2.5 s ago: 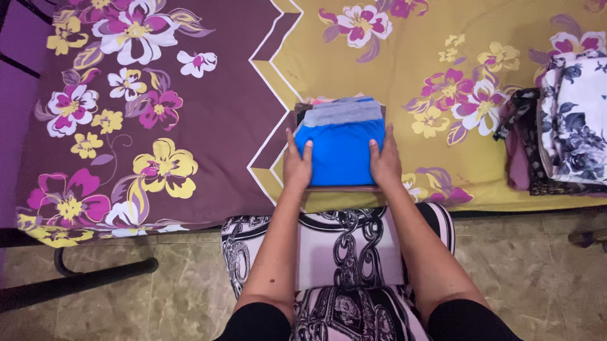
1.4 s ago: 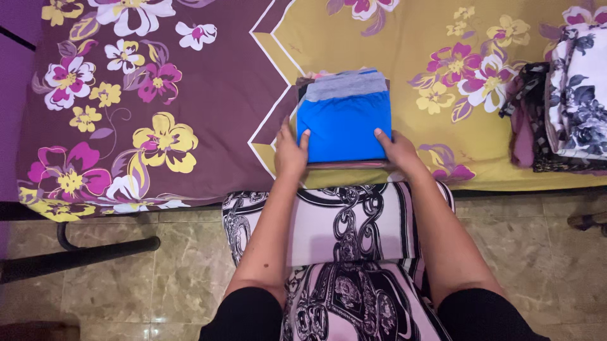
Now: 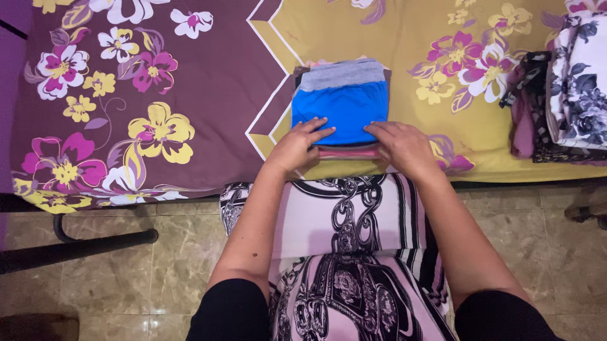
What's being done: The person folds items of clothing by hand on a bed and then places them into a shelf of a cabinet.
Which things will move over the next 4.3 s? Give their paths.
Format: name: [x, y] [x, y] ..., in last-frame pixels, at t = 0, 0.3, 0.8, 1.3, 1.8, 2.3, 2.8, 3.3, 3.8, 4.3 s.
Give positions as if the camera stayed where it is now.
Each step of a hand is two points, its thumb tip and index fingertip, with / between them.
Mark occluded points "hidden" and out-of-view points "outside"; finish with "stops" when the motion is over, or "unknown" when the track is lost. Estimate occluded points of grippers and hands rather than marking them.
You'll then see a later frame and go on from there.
folded clothes stack with blue shorts on top: [341, 108] [341, 108] [342, 106] [343, 107] [344, 107] [343, 106] [342, 110] [343, 110] [343, 109] [345, 91]
left hand: [315, 151]/[334, 130] [319, 159]/[335, 132] [316, 154]/[339, 127] [322, 154]/[340, 131] [342, 129]/[340, 100] [339, 118]/[324, 84] [303, 97]/[290, 100] [301, 96]/[300, 110] [302, 91]/[309, 100] [302, 77]/[296, 75]
right hand: [380, 152]/[369, 129] [371, 162]/[367, 133] [367, 154]/[355, 129] [369, 154]/[357, 130] [359, 120]/[366, 90] [352, 111]/[367, 80] [375, 107]/[399, 86] [373, 105]/[373, 107] [380, 91]/[375, 101] [380, 77]/[382, 74]

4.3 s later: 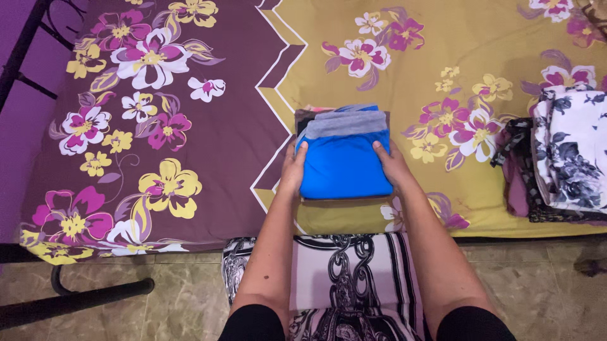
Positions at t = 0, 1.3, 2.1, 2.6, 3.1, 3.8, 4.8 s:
folded clothes stack with blue shorts on top: [344, 154] [337, 133] [324, 111] [235, 116] outside outside outside
left hand: [304, 144]/[299, 139] [300, 125]/[295, 125] [288, 106]/[289, 110] [182, 131]/[197, 140] outside outside outside
right hand: [376, 143]/[378, 138] [365, 121]/[368, 109] [351, 100]/[358, 92] [263, 82]/[270, 70] [12, 119]/[44, 97] outside outside

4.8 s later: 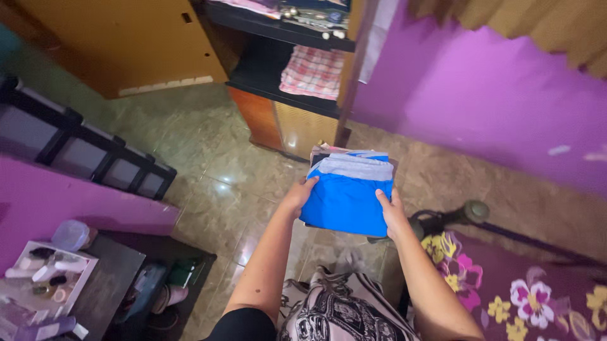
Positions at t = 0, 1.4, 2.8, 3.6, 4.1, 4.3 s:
folded clothes stack with blue shorts on top: [349, 191] [274, 106] [278, 84] [266, 75] [267, 66] [267, 66]
left hand: [316, 176]/[316, 178] [234, 92]/[237, 88] [249, 42]/[250, 41] [252, 54]/[249, 44] [252, 77]/[256, 58] [263, 87]/[269, 70]
right hand: [378, 191]/[380, 185] [274, 89]/[281, 81] [281, 46]/[289, 47] [253, 67]/[262, 53] [254, 77]/[257, 58] [265, 83]/[270, 66]

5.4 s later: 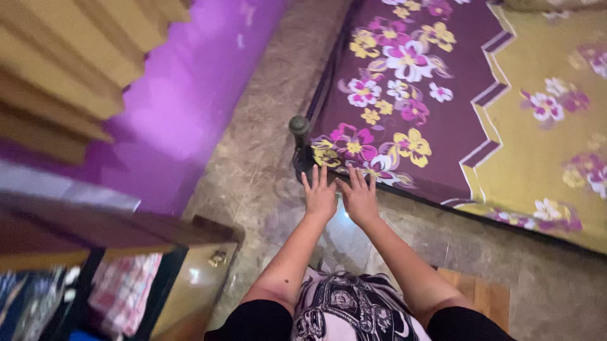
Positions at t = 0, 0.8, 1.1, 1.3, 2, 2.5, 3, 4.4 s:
left hand: [334, 198]/[337, 183] [413, 168]/[425, 154] [467, 171]/[477, 155] [502, 171]/[513, 159] [564, 159]/[587, 150] outside outside outside
right hand: [343, 193]/[337, 178] [425, 174]/[427, 162] [469, 174]/[474, 167] [503, 175]/[509, 171] [580, 168]/[587, 162] outside outside outside

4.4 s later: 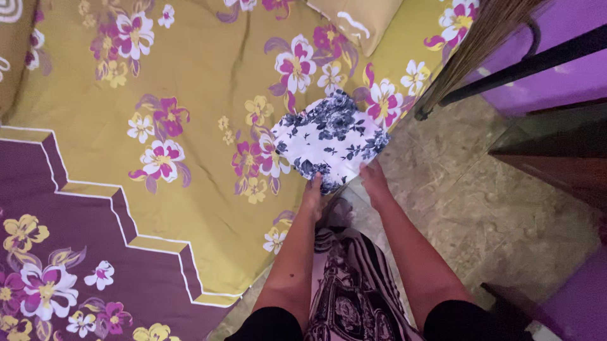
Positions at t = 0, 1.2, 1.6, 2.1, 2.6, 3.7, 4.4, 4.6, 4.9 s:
folded clothes stack with white floral garment on top: [330, 142] [329, 136] [324, 140] [323, 146] [320, 158] [263, 209] [196, 260] [175, 295] outside
left hand: [318, 174]/[311, 176] [309, 163]/[314, 162] [296, 153]/[303, 151] [296, 156]/[295, 152] [281, 158]/[292, 157] [217, 218]/[227, 208] [152, 306]/[163, 286] outside/[144, 331] outside
right hand: [361, 165]/[370, 157] [380, 135]/[387, 131] [374, 125]/[374, 125] [353, 129]/[362, 127] [348, 148]/[350, 140] [294, 202]/[293, 184] [207, 242]/[199, 230] [177, 278]/[167, 265] outside/[127, 337]

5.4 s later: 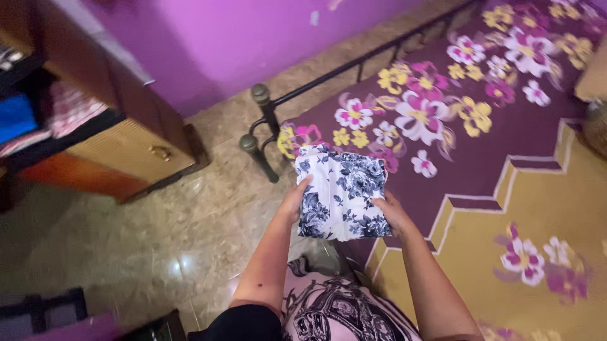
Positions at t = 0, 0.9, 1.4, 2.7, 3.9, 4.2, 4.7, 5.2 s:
folded clothes stack with white floral garment on top: [342, 194] [280, 183] [229, 148] [91, 160] [58, 110] [70, 110] [53, 108] [65, 110]
left hand: [309, 177]/[314, 178] [248, 190]/[249, 184] [202, 156]/[199, 147] [65, 177]/[65, 177] [30, 106]/[27, 103] [46, 99]/[45, 98] [51, 110]/[46, 103] [66, 120]/[53, 109]
right hand: [373, 201]/[372, 190] [308, 174]/[304, 164] [257, 141]/[256, 136] [111, 144]/[117, 143] [68, 93]/[72, 83] [71, 81]/[72, 77] [58, 105]/[57, 102] [69, 107]/[65, 96]

